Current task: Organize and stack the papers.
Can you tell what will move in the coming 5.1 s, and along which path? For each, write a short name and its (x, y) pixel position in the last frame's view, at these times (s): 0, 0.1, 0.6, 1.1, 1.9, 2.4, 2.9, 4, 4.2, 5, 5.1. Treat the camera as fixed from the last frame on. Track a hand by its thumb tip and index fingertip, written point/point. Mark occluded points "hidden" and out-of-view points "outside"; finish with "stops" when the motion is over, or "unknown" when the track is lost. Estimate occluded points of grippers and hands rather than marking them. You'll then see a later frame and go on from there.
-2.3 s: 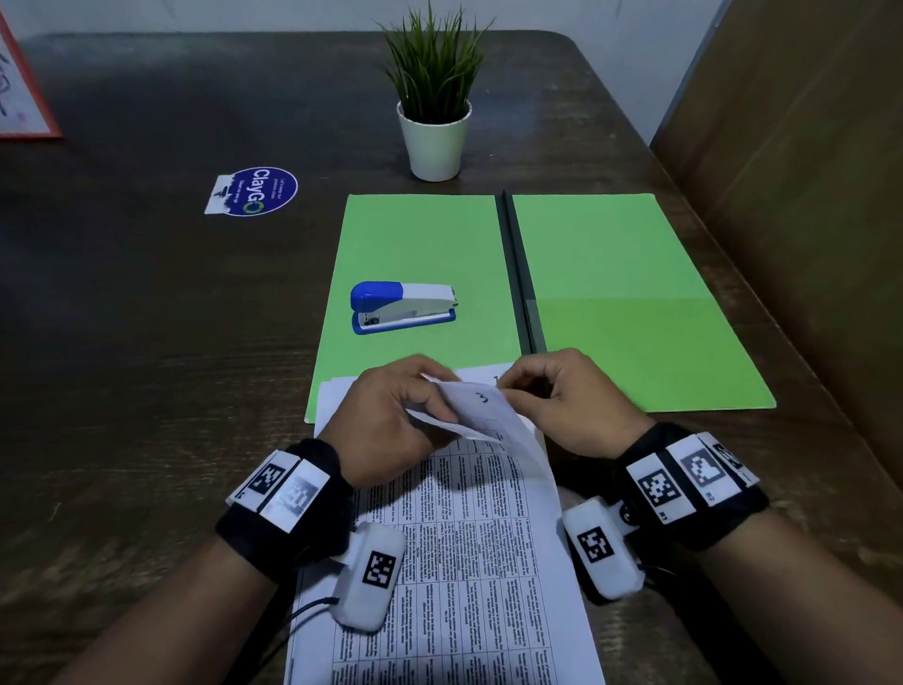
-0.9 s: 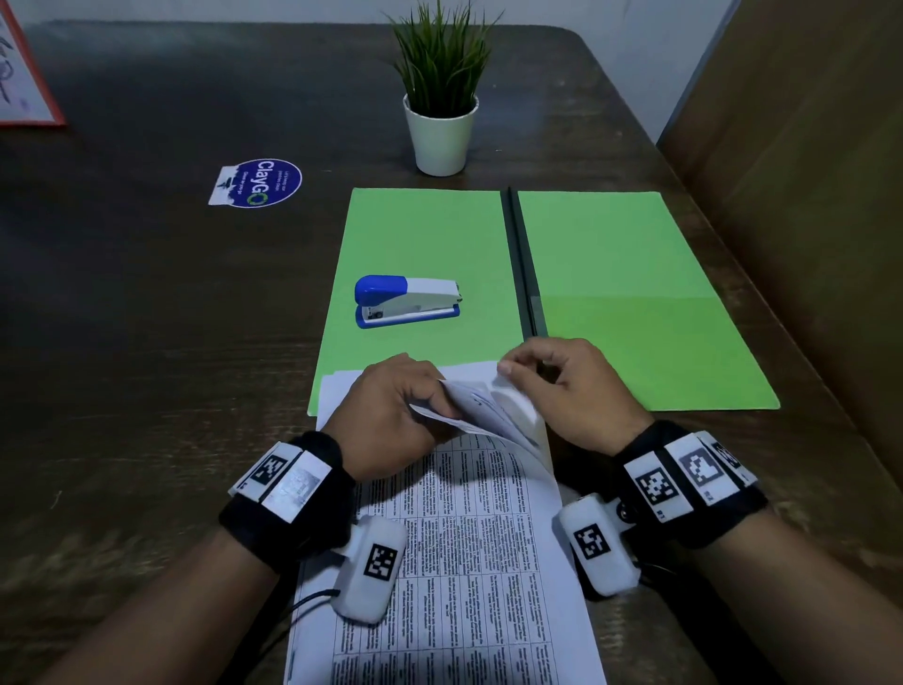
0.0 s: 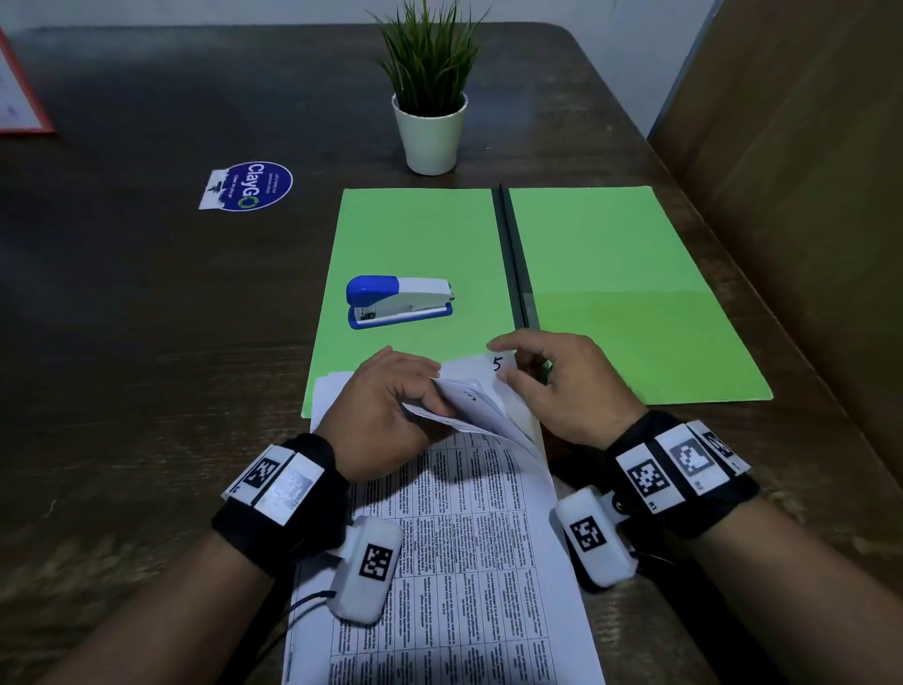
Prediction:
left hand: (458, 426)/(461, 401) (458, 426)/(461, 400) (455, 430)/(458, 407) (460, 423)/(456, 401) (458, 428)/(455, 420) (458, 426)/(455, 405) (454, 430)/(455, 419) (453, 434)/(451, 427) stops
right hand: (502, 369)/(488, 351) (497, 374)/(488, 358) (498, 383)/(504, 383) (488, 372)/(507, 406) (500, 391)/(501, 348) (496, 381)/(499, 396) (511, 354)/(503, 371) (499, 387)/(509, 355) (500, 381)/(505, 360) (489, 401)/(503, 424) (484, 399)/(513, 425)

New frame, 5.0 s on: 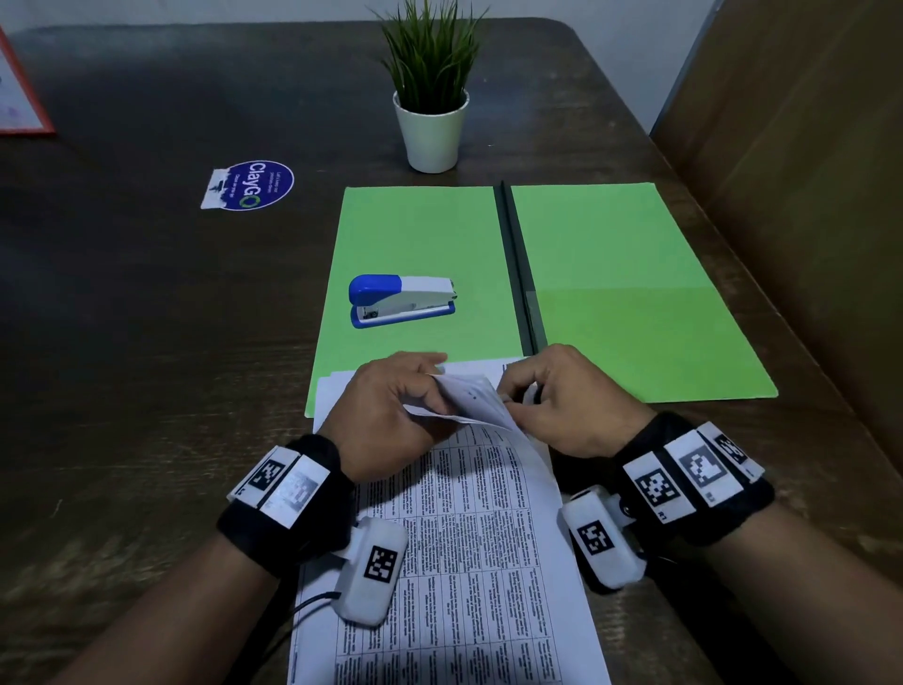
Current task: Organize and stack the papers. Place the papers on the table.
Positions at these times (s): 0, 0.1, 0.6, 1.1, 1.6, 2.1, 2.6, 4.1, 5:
stack of printed papers: (443, 524) (443, 522) (443, 523) (444, 522) (443, 524) (444, 521) (431, 524) (430, 511) (426, 522)
paper sheet numbered 1: hidden hidden hidden (503, 376) (503, 376) (500, 375) (522, 395) (645, 316) (718, 396)
paper sheet numbered 3: hidden hidden hidden hidden hidden hidden (468, 400) (468, 381) (464, 386)
left hand: (462, 424)/(450, 424) (462, 424)/(452, 424) (461, 426)/(460, 423) (471, 428)/(459, 428) (469, 424)/(459, 415) (466, 443)/(468, 424) (437, 433)/(432, 425) (430, 420)/(413, 425) (425, 426)/(415, 427)
right hand: (493, 400)/(507, 422) (488, 397)/(517, 423) (513, 389)/(519, 363) (506, 421)/(520, 435) (516, 384)/(516, 343) (495, 397)/(499, 408) (517, 439)/(574, 467) (582, 360)/(590, 358) (537, 365)/(567, 374)

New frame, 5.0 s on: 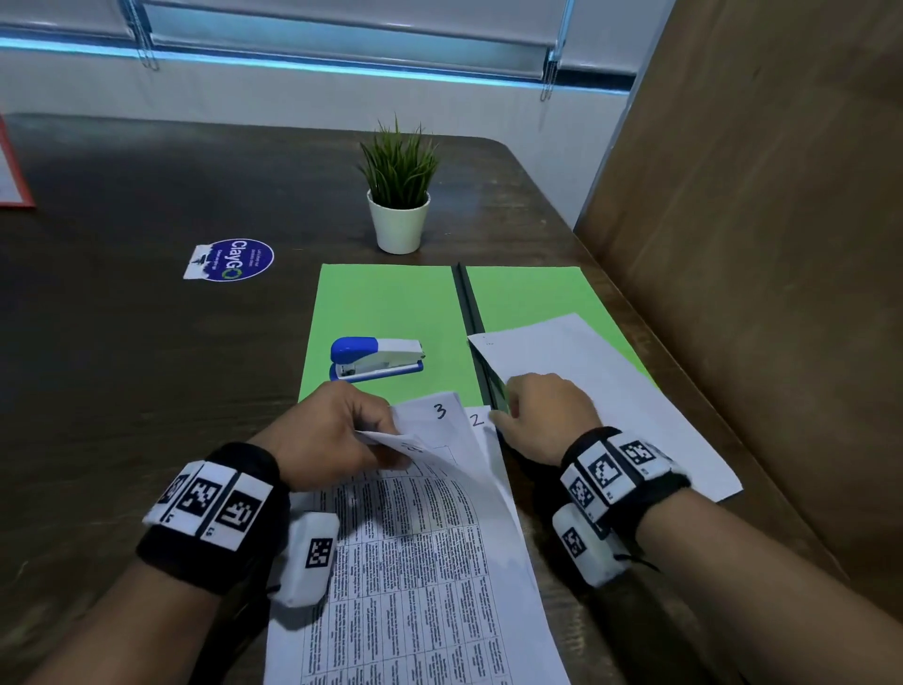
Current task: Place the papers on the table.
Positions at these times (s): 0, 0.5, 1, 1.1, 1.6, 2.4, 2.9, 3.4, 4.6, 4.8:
paper sheet numbered 2: (485, 441) (485, 441) (481, 423) (478, 422) (481, 432) (461, 429) (598, 291) (632, 397) (612, 420) (612, 420)
left hand: (406, 462)/(398, 462) (410, 463)/(397, 464) (411, 470)/(396, 469) (409, 471)/(400, 469) (406, 473)/(399, 468) (376, 466)/(385, 464) (402, 452)/(403, 449) (407, 453)/(404, 454) (417, 456)/(419, 454) (423, 456)/(429, 450)
right hand: (497, 410)/(522, 417) (491, 459)/(508, 425) (467, 430)/(473, 403) (467, 434)/(475, 418) (466, 422)/(494, 431) (489, 444)/(542, 463) (627, 205)/(651, 221) (530, 406)/(525, 408) (463, 449)/(466, 399) (463, 451)/(468, 397)

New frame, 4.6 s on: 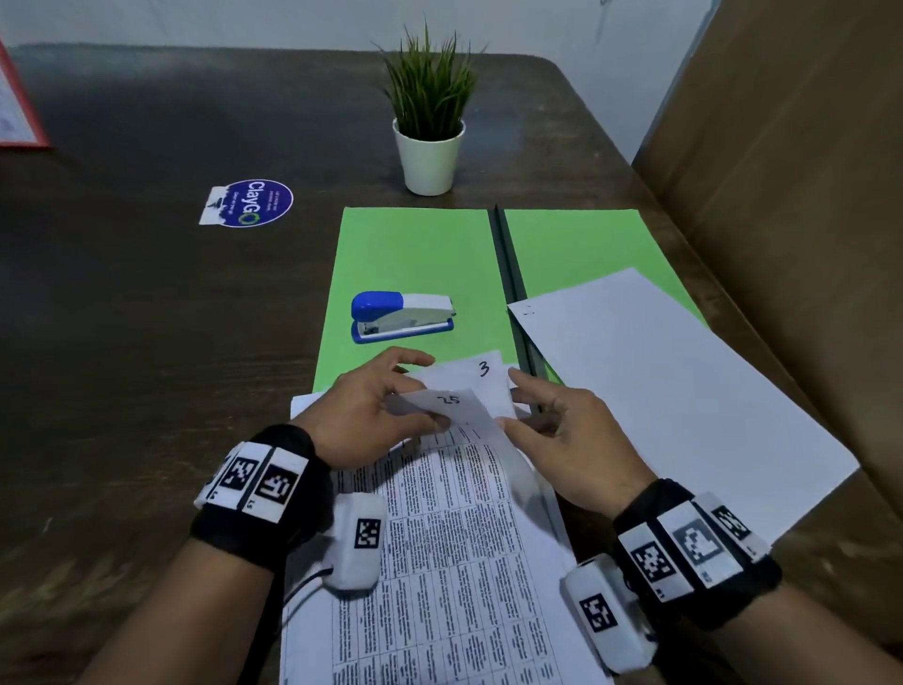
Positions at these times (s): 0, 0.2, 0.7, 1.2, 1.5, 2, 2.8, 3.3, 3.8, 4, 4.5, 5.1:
paper sheet numbered 3: (473, 379) (475, 381) (476, 387) (471, 390) (472, 391) (474, 415) (636, 381) (622, 224) (695, 371) (695, 370) (690, 402) (690, 402)
left hand: (444, 428)/(447, 427) (451, 430)/(458, 423) (449, 433)/(458, 423) (449, 433)/(460, 423) (439, 437)/(450, 426) (426, 447)/(436, 429) (437, 414)/(448, 412) (439, 411)/(449, 413) (439, 438)/(447, 434) (440, 420)/(451, 422) stops
right hand: (497, 422)/(501, 366) (497, 425)/(504, 363) (479, 395)/(466, 354) (482, 392)/(463, 360) (485, 390)/(495, 395) (502, 413)/(538, 442) (698, 244)/(706, 273) (681, 218)/(698, 234) (571, 366)/(582, 352) (567, 370)/(579, 366) (494, 368)/(499, 347) (508, 431)/(516, 361)

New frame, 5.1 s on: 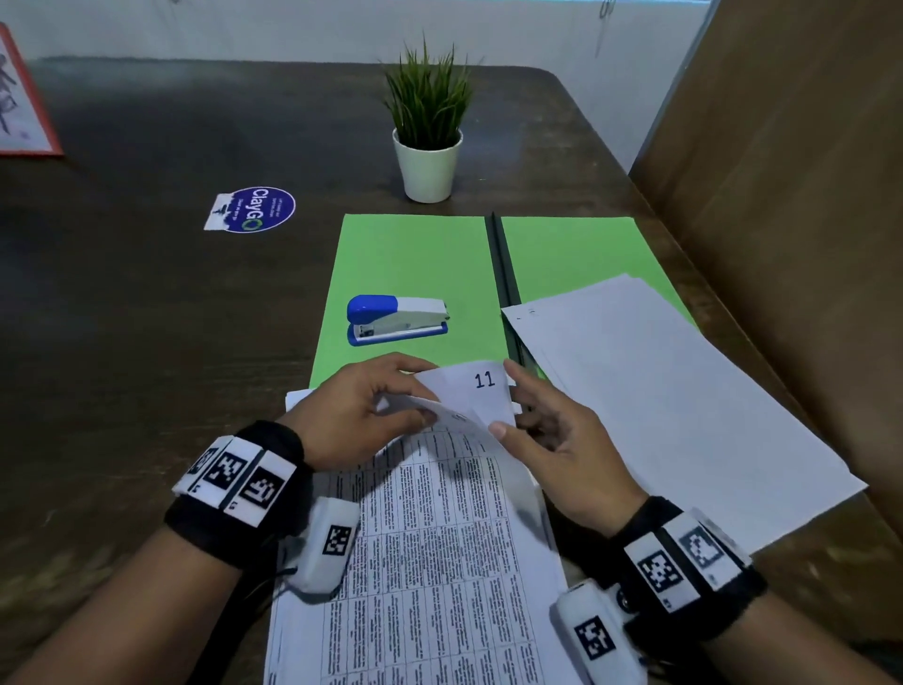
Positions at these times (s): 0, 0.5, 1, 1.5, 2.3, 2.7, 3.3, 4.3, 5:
left hand: (426, 418)/(445, 415) (429, 420)/(448, 398) (438, 426)/(443, 365) (433, 423)/(445, 368) (436, 390)/(431, 416) (425, 398)/(439, 364) (428, 406)/(442, 372) (429, 397)/(428, 413) (432, 416)/(445, 366)
right hand: (495, 431)/(504, 363) (491, 434)/(502, 366) (493, 422)/(500, 356) (490, 412)/(489, 351) (498, 382)/(481, 356) (490, 408)/(489, 350) (496, 410)/(494, 357) (494, 405)/(490, 366) (491, 413)/(492, 358)

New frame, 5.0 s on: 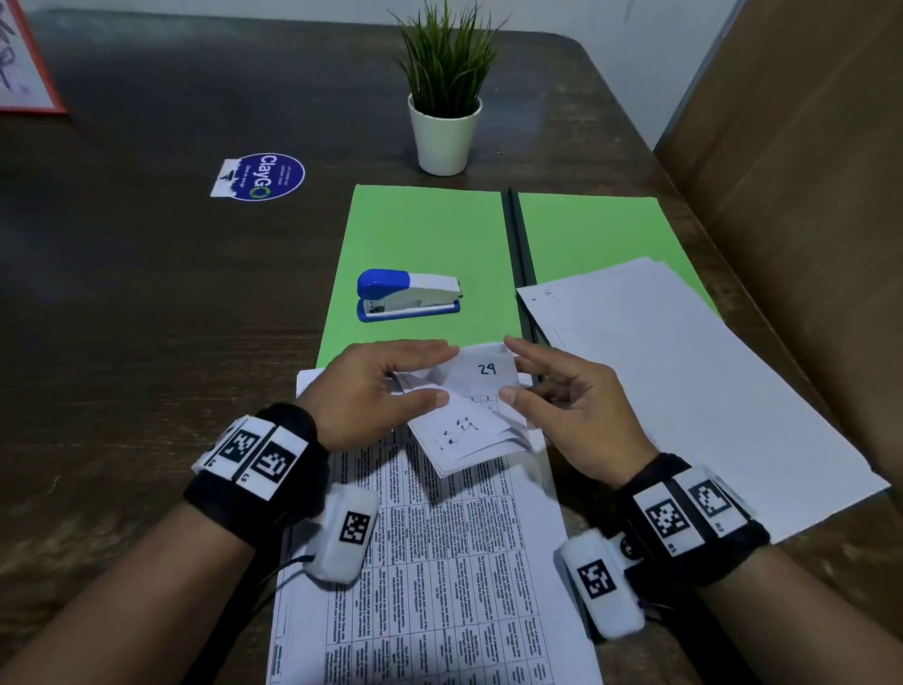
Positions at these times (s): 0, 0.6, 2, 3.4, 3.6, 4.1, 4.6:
left hand: (443, 397)/(458, 346) (445, 394)/(449, 354) (443, 381)/(450, 347) (452, 379)/(447, 361) (445, 383)/(450, 346) (445, 384)/(451, 350) (444, 382)/(446, 355)

